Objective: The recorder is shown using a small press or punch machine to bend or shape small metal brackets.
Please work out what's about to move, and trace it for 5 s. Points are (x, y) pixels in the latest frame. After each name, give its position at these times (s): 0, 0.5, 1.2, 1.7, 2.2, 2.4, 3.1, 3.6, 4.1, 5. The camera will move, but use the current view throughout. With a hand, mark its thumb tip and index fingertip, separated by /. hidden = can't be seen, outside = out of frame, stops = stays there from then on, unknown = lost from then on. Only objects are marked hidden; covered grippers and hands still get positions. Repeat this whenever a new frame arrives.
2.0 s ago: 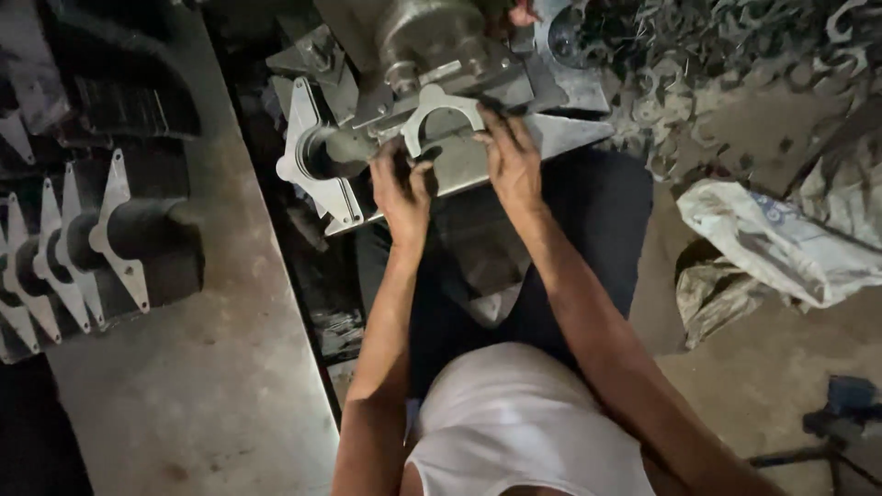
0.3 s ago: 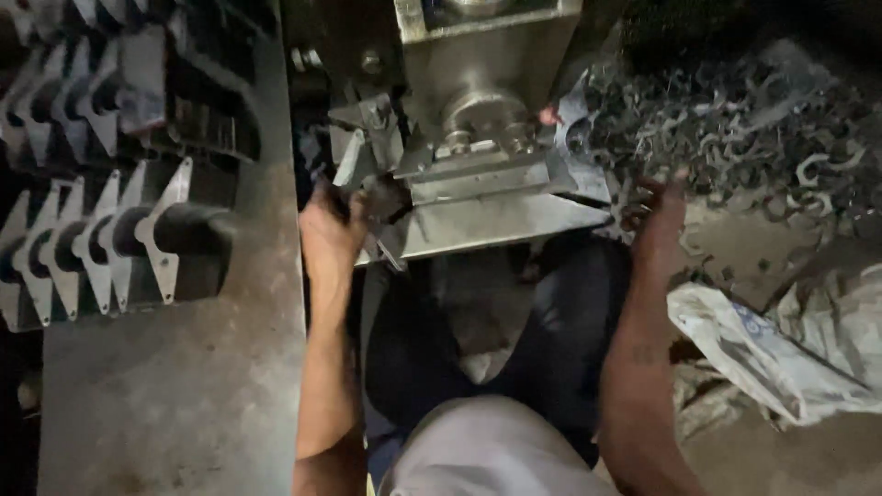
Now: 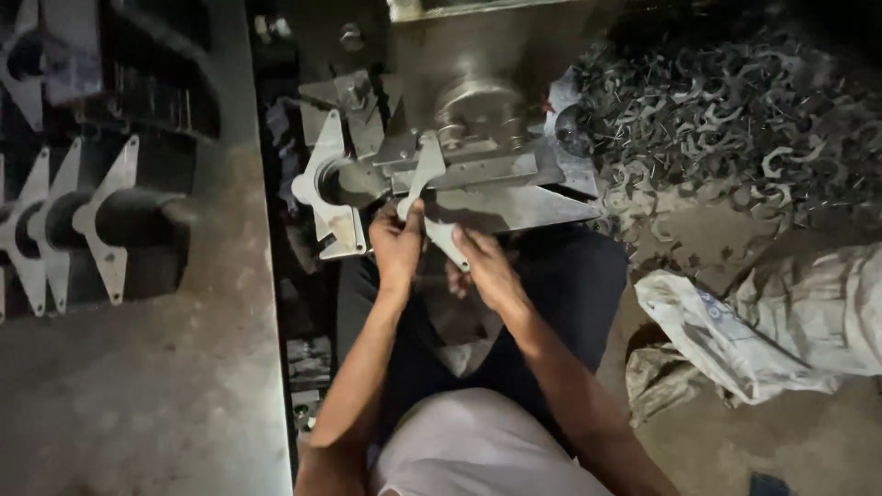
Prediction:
curved metal bracket: (419, 204) (415, 190) (452, 205) (464, 185) (507, 176) (511, 175) (480, 168) (460, 172) (454, 175) hidden
curved metal bracket: (310, 186) (310, 186) (310, 186) (310, 186) (310, 186) (310, 186) (310, 186) (310, 186) (310, 186) (310, 219)
left hand: (419, 203)/(411, 219) (415, 223)/(419, 227) (427, 226)/(428, 197) (438, 213)/(441, 210) (449, 226)/(449, 216) (454, 226)/(448, 222) (471, 205)/(474, 183) (415, 213)/(413, 210) (423, 211)/(417, 212) (297, 193)/(287, 205)
right hand: (458, 232)/(443, 241) (450, 207)/(442, 231) (491, 215)/(476, 220) (467, 233)/(457, 233) (474, 219)/(464, 215) (475, 216)/(465, 209) (491, 210)/(501, 187) (490, 200)/(491, 180) (499, 199)/(493, 179) (533, 193)/(530, 193)

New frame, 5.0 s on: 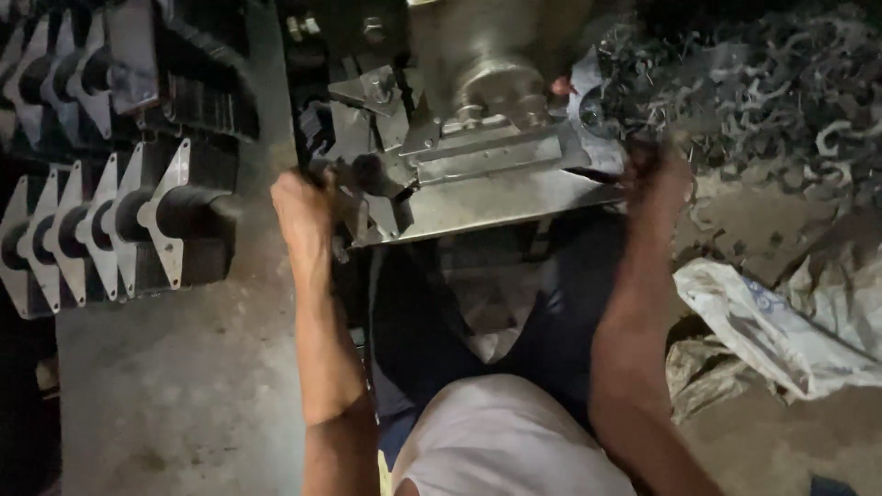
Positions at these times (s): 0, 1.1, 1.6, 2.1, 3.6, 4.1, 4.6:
curved metal bracket: (338, 197) (459, 178) (455, 173) (464, 175) (521, 141) (519, 128) (499, 139)
left hand: (326, 172)/(316, 185) (444, 209)/(454, 216) (463, 223)/(466, 225) (466, 222)/(444, 192) (470, 200)/(463, 203) (477, 204)/(474, 190) (474, 174)/(471, 145)
right hand: (561, 168)/(558, 168) (483, 191)/(481, 210) (481, 186)/(481, 208) (532, 175)/(492, 192) (487, 197)/(479, 180) (487, 185)/(503, 143) (509, 174)/(521, 150)

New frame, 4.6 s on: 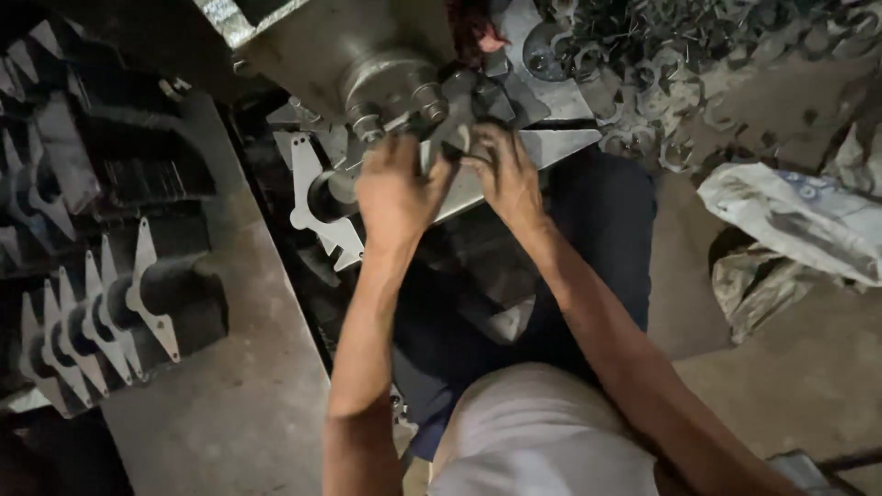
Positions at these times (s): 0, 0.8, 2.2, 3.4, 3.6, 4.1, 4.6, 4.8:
curved metal bracket: (452, 121) (432, 136) hidden hidden hidden hidden hidden hidden
curved metal bracket: (305, 212) (305, 212) (403, 206) (371, 181) (379, 182) (417, 190) (471, 117) (472, 120)
left hand: (435, 164)/(425, 134) (407, 184)/(406, 177) (408, 190)/(408, 212) (411, 210)/(404, 206) (407, 214)/(374, 199) (404, 184)/(408, 183) (433, 192)/(433, 192) (435, 195)/(429, 184)
right hand: (471, 155)/(476, 128) (485, 145)/(478, 130) (476, 203)/(463, 223) (432, 176)/(426, 209) (470, 167)/(431, 196) (471, 183)/(450, 186) (456, 192)/(440, 170) (454, 189)/(439, 171)

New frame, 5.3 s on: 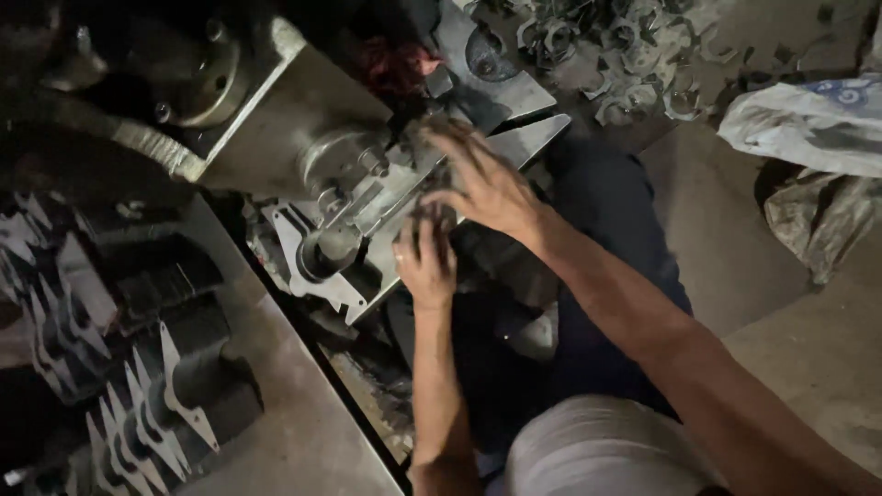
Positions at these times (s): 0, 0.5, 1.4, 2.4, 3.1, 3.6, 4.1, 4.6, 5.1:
curved metal bracket: (427, 135) (387, 172) (399, 181) hidden hidden hidden hidden hidden hidden
curved metal bracket: (303, 280) (303, 280) (303, 280) (305, 273) (380, 215) (378, 212) (374, 216) (407, 246) (397, 223)
curved metal bracket: hidden hidden hidden hidden (305, 278) (298, 269) (287, 277) stops
left hand: (431, 223)/(417, 206) (389, 210)/(364, 200) (384, 237)/(382, 239) (284, 261)/(287, 274) (422, 257)/(402, 254) (360, 260)/(298, 289) (397, 260)/(335, 265) (382, 230)/(383, 229) (379, 226)/(396, 240)
right hand: (426, 195)/(428, 130) (436, 195)/(432, 164) (451, 177)/(437, 167) (570, 82)/(553, 99) (427, 217)/(430, 234) (422, 211)/(429, 231) (464, 152)/(412, 218) (456, 204)/(431, 205) (420, 305)/(396, 285)

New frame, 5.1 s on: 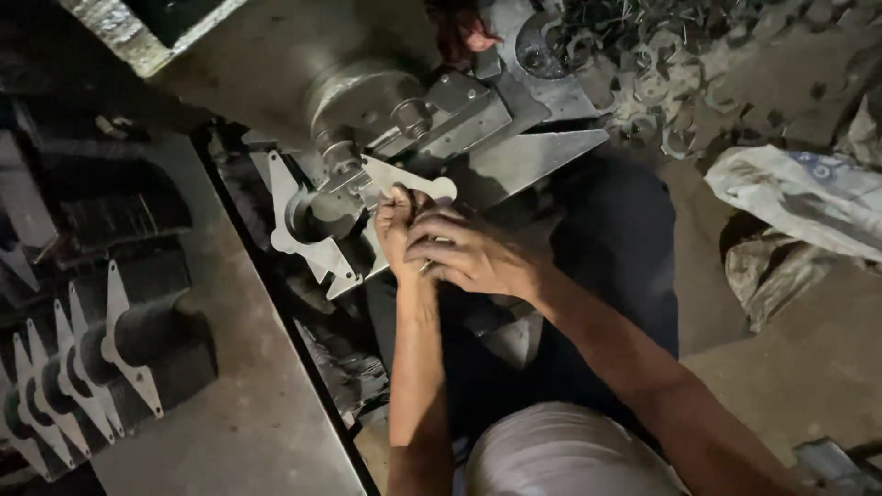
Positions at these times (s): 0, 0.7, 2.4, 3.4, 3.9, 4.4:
curved metal bracket: (425, 189) (463, 125) hidden (391, 121) (404, 129) hidden
curved metal bracket: (287, 234) (287, 234) (287, 234) (287, 234) (287, 234) (282, 199)
left hand: (398, 188)/(413, 207) (429, 208)/(424, 194) unknown
right hand: (429, 282)/(410, 256) (453, 190)/(441, 188) unknown

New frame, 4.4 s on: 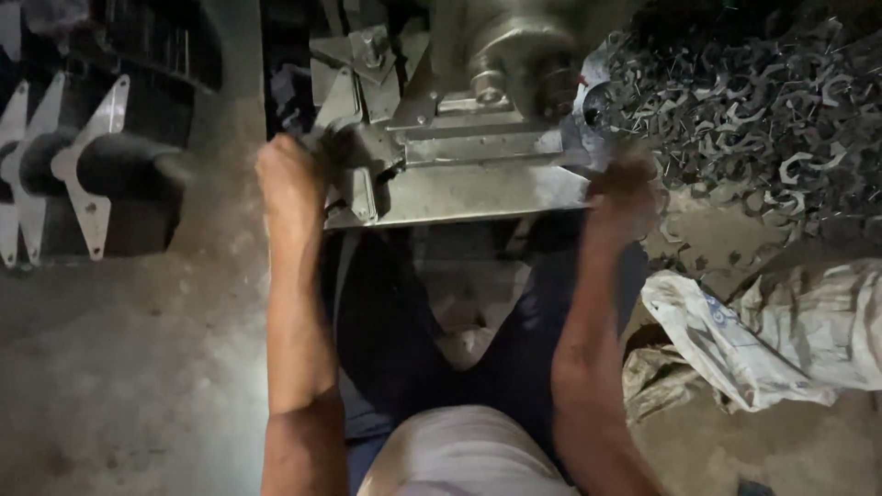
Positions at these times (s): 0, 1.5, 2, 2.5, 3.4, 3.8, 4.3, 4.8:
curved metal bracket: (328, 149) (447, 162) (468, 164) (523, 152) (544, 129) (497, 110) (459, 122) (468, 144)
left hand: (321, 140)/(297, 153) (448, 207)/(445, 200) (437, 180)/(437, 158) (444, 199)/(449, 191) (456, 206)/(449, 193) (446, 152)/(456, 119) (414, 170)/(408, 165) (429, 176)/(430, 176)
right hand: (592, 177)/(598, 170) (496, 189)/(483, 203) (537, 189)/(520, 173) (481, 203)/(474, 185) (486, 186)/(544, 130) (508, 169)/(532, 135) (503, 164)/(505, 142) (507, 170)/(521, 159)

